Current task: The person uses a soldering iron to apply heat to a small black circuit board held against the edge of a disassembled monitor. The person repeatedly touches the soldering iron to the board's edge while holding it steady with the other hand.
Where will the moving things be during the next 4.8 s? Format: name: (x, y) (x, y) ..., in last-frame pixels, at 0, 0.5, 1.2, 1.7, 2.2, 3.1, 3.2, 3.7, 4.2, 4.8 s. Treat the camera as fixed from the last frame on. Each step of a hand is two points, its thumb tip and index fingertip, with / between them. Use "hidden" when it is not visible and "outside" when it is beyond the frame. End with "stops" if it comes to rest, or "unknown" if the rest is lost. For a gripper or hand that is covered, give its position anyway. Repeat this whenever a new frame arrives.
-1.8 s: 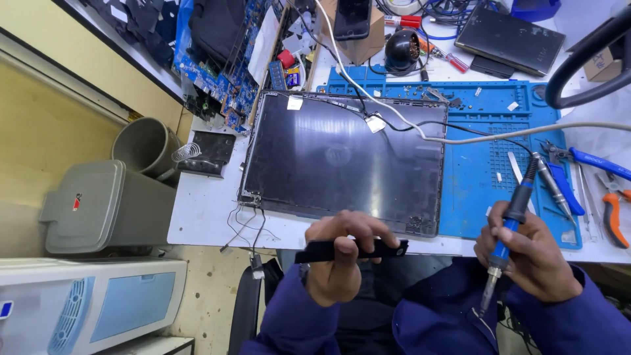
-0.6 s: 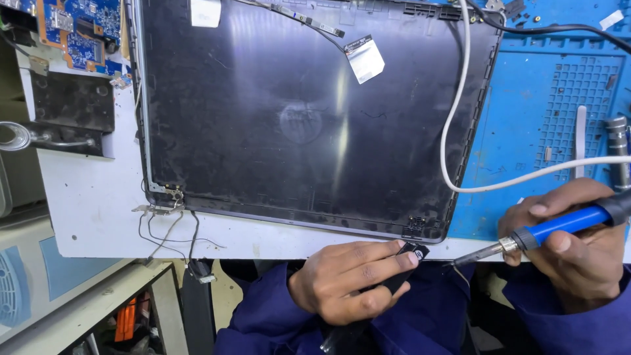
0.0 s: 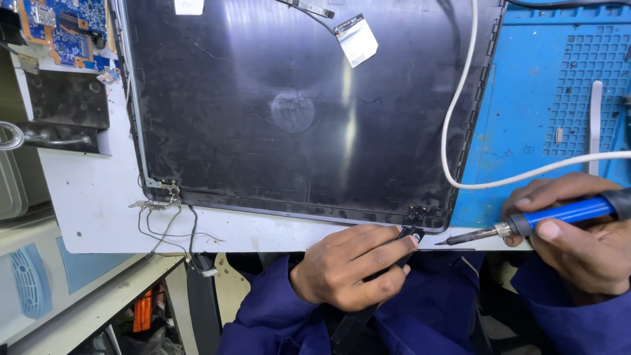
blue soldering iron: (557, 216) (545, 216) (546, 218) (542, 216) (550, 220) (544, 219) (546, 218) (545, 219) (539, 208) (538, 211)
black plastic strip with logo: (371, 294) (366, 288) (361, 285) (354, 287) (348, 287) (348, 287) (348, 287) (347, 288) (354, 284) (364, 285)
left hand: (409, 262)/(393, 272) (397, 255)/(391, 265) (386, 262)/(383, 266) (375, 258)/(376, 267) (368, 257)/(369, 273) (372, 255)/(369, 271) (373, 255)/(370, 271) (374, 254)/(368, 270) (380, 283)/(374, 280) (388, 278)/(382, 280)
right hand: (536, 222)/(524, 204) (519, 220)/(510, 204) (520, 219)/(513, 202) (518, 220)/(525, 203) (520, 215)/(520, 202) (512, 222)/(516, 210) (513, 219)/(520, 208) (514, 220)/(520, 208) (506, 208)/(506, 197) (503, 211)/(506, 198)

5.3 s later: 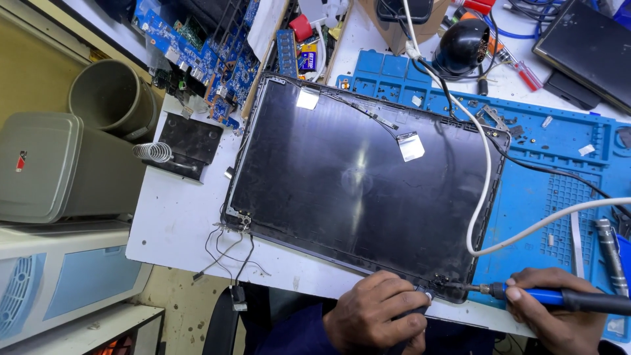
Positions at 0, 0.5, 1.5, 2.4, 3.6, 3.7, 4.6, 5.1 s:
blue soldering iron: (542, 296) (559, 289) outside (559, 332) (534, 316) (537, 317) (521, 308) (511, 308)
black plastic strip with logo: (399, 335) (403, 340) (331, 341) (357, 335) (351, 294) (354, 295) (373, 290) (366, 293)
left hand: (422, 322)/(415, 322) (427, 327)/(418, 323) (369, 318)/(359, 311) (391, 304)/(392, 313) (385, 273)/(372, 267) (390, 274)/(375, 267) (398, 268)/(388, 271) (380, 265)/(380, 274)
right hand: (512, 293)/(513, 282) (536, 286)/(534, 285) outside (564, 318)/(558, 313) (523, 308)/(517, 295) (531, 308)/(531, 300) (523, 294)/(527, 299) (507, 295)/(518, 300)

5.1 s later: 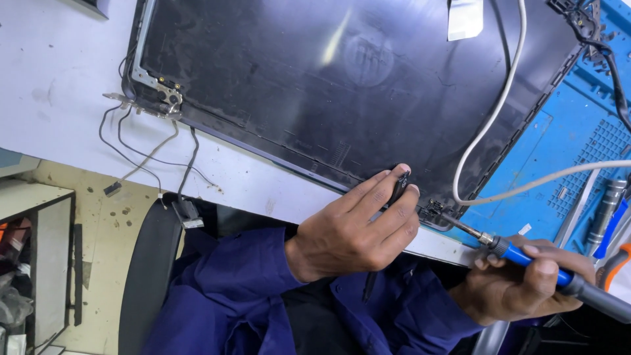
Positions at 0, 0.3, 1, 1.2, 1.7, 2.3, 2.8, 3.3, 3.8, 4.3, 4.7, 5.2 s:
blue soldering iron: (537, 266) (540, 266) (536, 279) (536, 282) (533, 280) (527, 279) (525, 281) (525, 281) (529, 279) stops
left hand: (416, 207)/(405, 214) (414, 207)/(404, 215) (416, 202)/(403, 208) (414, 205)/(401, 209) (413, 205)/(400, 211) (413, 204)/(401, 211) (412, 204)/(400, 210) (411, 203)/(398, 211) (413, 204)/(401, 208) (412, 204)/(401, 206) stops
right hand: (545, 255)/(542, 258) (522, 249)/(542, 254) (525, 263)/(492, 271) (512, 262)/(517, 260) (514, 260)/(511, 261) (513, 259)/(513, 270) (512, 254)/(519, 270) (515, 256)/(514, 272) (520, 254)/(531, 264) (514, 256)/(545, 262) (517, 259)/(551, 262) (518, 256)/(555, 262)

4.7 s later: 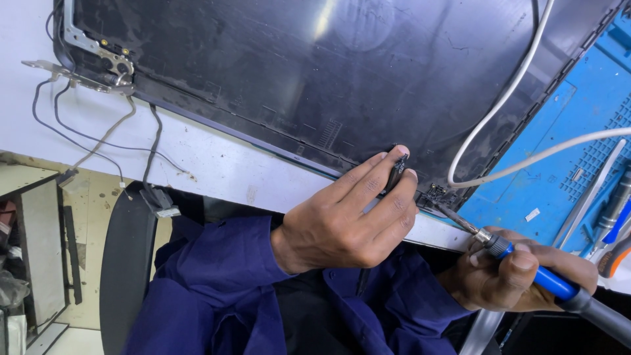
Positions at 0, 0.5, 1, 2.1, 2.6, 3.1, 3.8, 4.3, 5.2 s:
blue soldering iron: (538, 273) (539, 272) (539, 272) (541, 273) (538, 273) (551, 259) (545, 253) stops
right hand: (529, 253)/(565, 256) (528, 249)/(569, 255) (527, 250)/(513, 252) (529, 251)/(535, 257) (533, 249)/(539, 264) (536, 244)/(553, 255) (530, 235)/(549, 247) (532, 234)/(549, 245) (529, 238)/(547, 247)

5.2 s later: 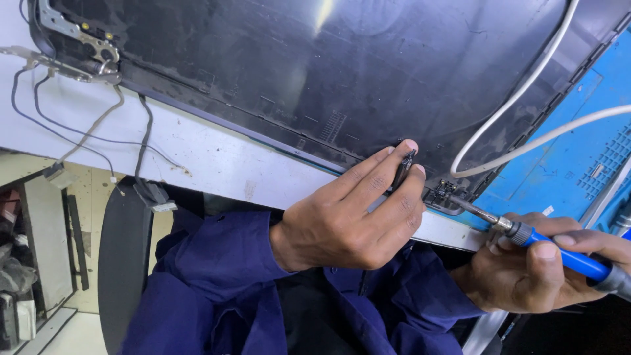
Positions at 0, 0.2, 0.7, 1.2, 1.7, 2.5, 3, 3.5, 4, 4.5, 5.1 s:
blue soldering iron: (559, 253) (574, 259) (580, 249) (567, 248) (554, 247) (542, 249) (528, 248) (527, 249) (531, 250) (515, 251) (512, 249)
black plastic strip with logo: (385, 221) (383, 234) (417, 283) (408, 269) (416, 273) (418, 260) (414, 257) (416, 259) (413, 257) (409, 254) (415, 254)
left hand: (427, 194)/(411, 190) (456, 246)/(418, 201) (467, 274)/(468, 255) (434, 248)/(433, 261) (428, 259)/(441, 265) (443, 241)/(455, 237) (447, 241)/(445, 228) (452, 242)/(450, 229) (450, 242)/(448, 229) (448, 236)/(444, 225) (454, 236)/(451, 227)
right hand: (545, 238)/(564, 247) (565, 249)/(582, 247) (564, 247)/(584, 245) (551, 239)/(567, 242) (544, 239)/(555, 244) (527, 237)/(546, 240) (516, 233)/(529, 241) (511, 234)/(530, 244) (519, 234)/(534, 244) (503, 229)/(493, 264) (499, 227)/(497, 267)

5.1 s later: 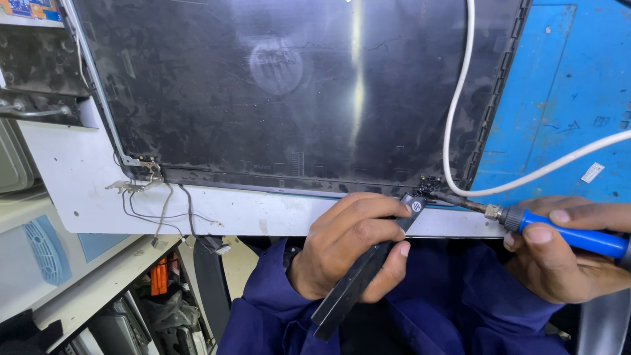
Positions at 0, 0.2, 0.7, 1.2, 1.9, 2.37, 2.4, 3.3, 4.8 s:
black plastic strip with logo: (368, 264) (365, 272) (371, 267) (385, 280) (375, 266) (373, 266) (373, 266) (371, 267) (362, 271)
left hand: (405, 241)/(401, 233) (408, 246)/(418, 239) (408, 223)/(417, 231) (418, 253)/(436, 259) (403, 233)/(416, 239) (399, 231)/(412, 239) (399, 231)/(412, 238) (396, 232)/(409, 240) (391, 234)/(400, 242)
right hand: (530, 210)/(546, 257) (526, 215)/(540, 252) (533, 218)/(561, 226) (537, 217)/(554, 256) (544, 219)/(571, 223) (529, 218)/(536, 253) (530, 218)/(535, 251) (537, 221)/(567, 227) (548, 220)/(530, 244)

